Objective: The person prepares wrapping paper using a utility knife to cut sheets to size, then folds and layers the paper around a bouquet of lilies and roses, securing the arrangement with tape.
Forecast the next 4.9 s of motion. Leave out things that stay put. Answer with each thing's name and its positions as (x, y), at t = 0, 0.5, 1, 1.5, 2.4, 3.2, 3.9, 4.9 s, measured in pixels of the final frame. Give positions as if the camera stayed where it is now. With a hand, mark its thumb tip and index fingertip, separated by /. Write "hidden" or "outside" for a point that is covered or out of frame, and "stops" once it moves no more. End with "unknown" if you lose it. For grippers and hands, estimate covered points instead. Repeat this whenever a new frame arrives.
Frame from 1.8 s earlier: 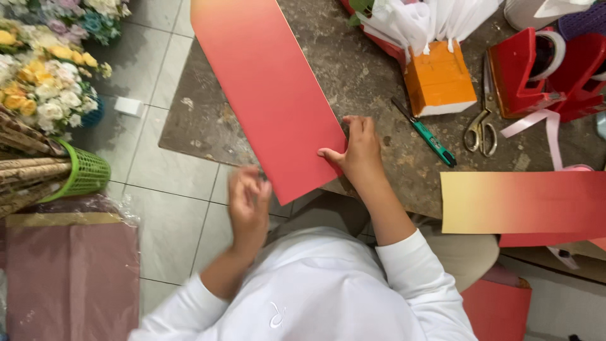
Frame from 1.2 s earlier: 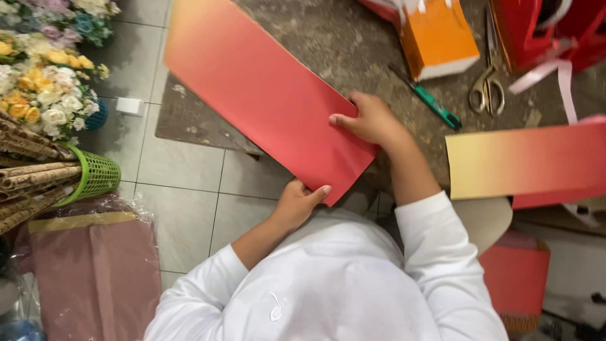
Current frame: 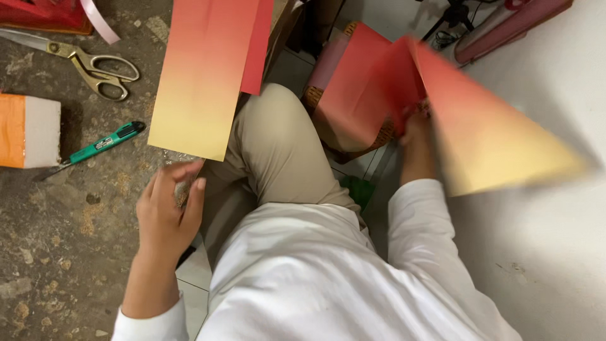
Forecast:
wide red-yellow gradient paper sheet: (469, 128) (383, 115) (369, 81) (363, 78) (296, 147) stops
long creased red-yellow paper strip: (210, 47) (210, 47) (210, 47) (210, 47) (236, 1) outside (272, 13) (202, 149)
left hand: (205, 186)/(200, 173) (197, 115)/(186, 102) (202, 105)/(176, 91) (217, 100)/(182, 71) (225, 63)/(188, 44) (220, 39)/(199, 27) (218, 43)/(197, 37) (78, 160)/(24, 150)
right hand: (386, 106)/(389, 100) (382, 134)/(383, 129) (394, 113)/(398, 112) (370, 141)/(375, 130) (258, 105)/(281, 81) (300, 83)/(313, 72) (408, 76)/(398, 69) (336, 64)/(322, 65)

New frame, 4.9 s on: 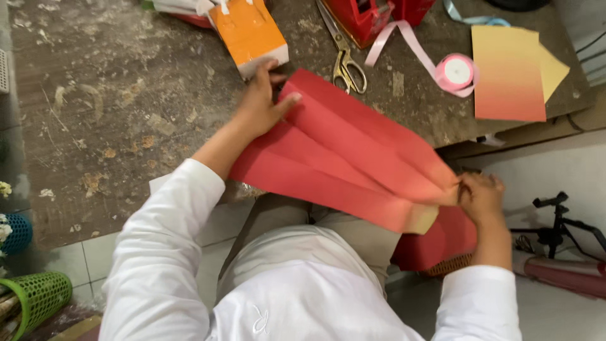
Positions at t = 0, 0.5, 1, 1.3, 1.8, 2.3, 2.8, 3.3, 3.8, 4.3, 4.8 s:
long creased red-yellow paper strip: (346, 156) (329, 172) (339, 180) (342, 187) (343, 189) (286, 161) (255, 121) (251, 138) (260, 181) (263, 176) (278, 177)
left hand: (299, 98)/(276, 65) (244, 146)/(229, 123) (269, 152)/(254, 135) (285, 156)/(261, 126) (309, 191)/(337, 140) (176, 155)/(167, 140) (122, 160)/(103, 145) (30, 151)/(25, 150) (127, 178)/(111, 162) (94, 176)/(87, 158) (121, 231)/(117, 232)
right hand: (467, 189)/(456, 181) (432, 201)/(429, 192) (408, 212)/(413, 195) (408, 231)/(420, 215) (417, 234)/(411, 224) (379, 170)/(392, 158) (372, 130)/(382, 113) (411, 133)/(423, 120) (370, 159)/(376, 154) (318, 201)/(306, 190) (386, 151)/(384, 148)

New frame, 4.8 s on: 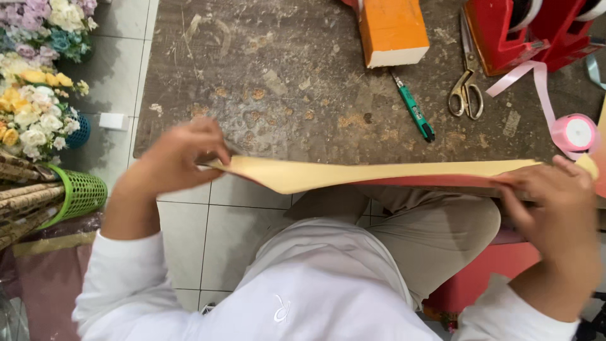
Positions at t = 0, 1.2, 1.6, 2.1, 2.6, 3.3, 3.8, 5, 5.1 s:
long creased red-yellow paper strip: (379, 175) (316, 157) (354, 116) (346, 134) (350, 139) (345, 141) stops
flower bouquet with orange base: (390, 24) (390, 24) (390, 24) (390, 24) (390, 24) (390, 24) (377, 24) (321, 71) (322, 71)
left hand: (225, 172)/(224, 172) (150, 131)/(146, 133) (139, 73)/(141, 76) (202, 83)/(196, 85) (216, 115)/(202, 105) (221, 119)/(223, 119) (247, 135)/(226, 113) (246, 134)/(231, 119) (245, 134)/(231, 119)
right hand: (498, 189)/(498, 185) (442, 208)/(450, 187) (544, 159)/(560, 166) (486, 149)/(495, 148) (474, 162)/(501, 150) (444, 150)/(471, 137) (362, 42)/(410, 10) (394, 126)/(411, 82) (394, 128)/(409, 83)

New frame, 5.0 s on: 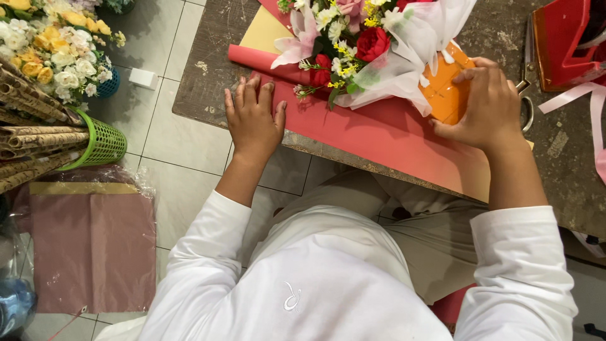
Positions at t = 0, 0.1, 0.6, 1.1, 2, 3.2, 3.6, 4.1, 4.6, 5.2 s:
long creased red-yellow paper strip: (383, 137) (383, 137) (383, 137) (383, 137) (383, 137) (383, 137) (383, 137) (383, 137) (383, 137) (368, 131)
flower bouquet with orange base: (379, 52) (379, 52) (381, 55) (382, 53) (380, 47) (378, 48) (377, 47) (394, 29) (433, 16) (429, 20)
left hand: (283, 108)/(271, 89) (282, 108)/(271, 90) (288, 113)/(288, 100) (394, 145)/(408, 122) (397, 141)/(409, 124) (401, 143)/(407, 129) (406, 143)/(411, 121) stops
right hand: (435, 125)/(465, 81) (435, 127)/(462, 81) (432, 126)/(460, 81) (432, 124)/(461, 80) (432, 126)/(461, 79) (435, 125)/(461, 81) (435, 123)/(462, 80) (448, 97)/(483, 61) (455, 63)/(485, 31) (507, 206)/(530, 213)

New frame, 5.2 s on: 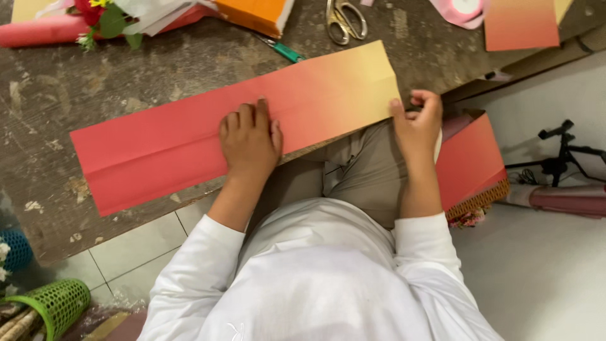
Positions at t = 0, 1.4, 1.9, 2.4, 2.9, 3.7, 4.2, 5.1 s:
long creased red-yellow paper strip: (244, 131) (221, 128) (218, 128) (214, 124) (205, 128) (186, 136) (185, 139) (181, 142)
left hand: (276, 127)/(262, 106) (263, 128)/(257, 110) (265, 133)/(254, 107) (260, 140)/(255, 108) (207, 134)/(151, 110) (166, 171)/(146, 151) (163, 177)/(148, 151) (236, 145)/(219, 105)
right hand: (396, 107)/(418, 100) (259, 150)/(260, 119) (254, 153)/(245, 133) (254, 154)/(246, 127) (251, 180)/(247, 141) (236, 129)/(254, 116) (231, 133)/(245, 87) (233, 134)/(250, 84)

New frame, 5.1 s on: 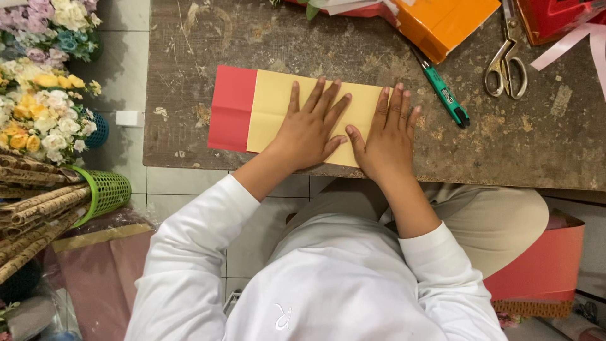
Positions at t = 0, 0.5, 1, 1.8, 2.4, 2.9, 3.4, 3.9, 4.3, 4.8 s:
green utility knife: (443, 91) (443, 91) (443, 91) (295, 145) (382, 212) (381, 210) (385, 201) (393, 184) (401, 141) (410, 120)
left hand: (345, 143)/(350, 102) (347, 146)/(364, 111) (382, 155)/(388, 107) (254, 130)/(218, 71) (390, 169)/(402, 105) (389, 167)/(401, 106) (387, 175)/(401, 104) (384, 179)/(400, 101) (385, 179)/(395, 96) (325, 115)/(299, 84)
right hand: (347, 132)/(386, 96) (349, 136)/(386, 100) (415, 129)/(418, 125) (299, 164)/(303, 152) (375, 229)/(390, 229) (376, 227)/(390, 225) (379, 215)/(393, 214) (388, 199)/(402, 199) (398, 156)/(413, 154) (407, 128)/(417, 128)

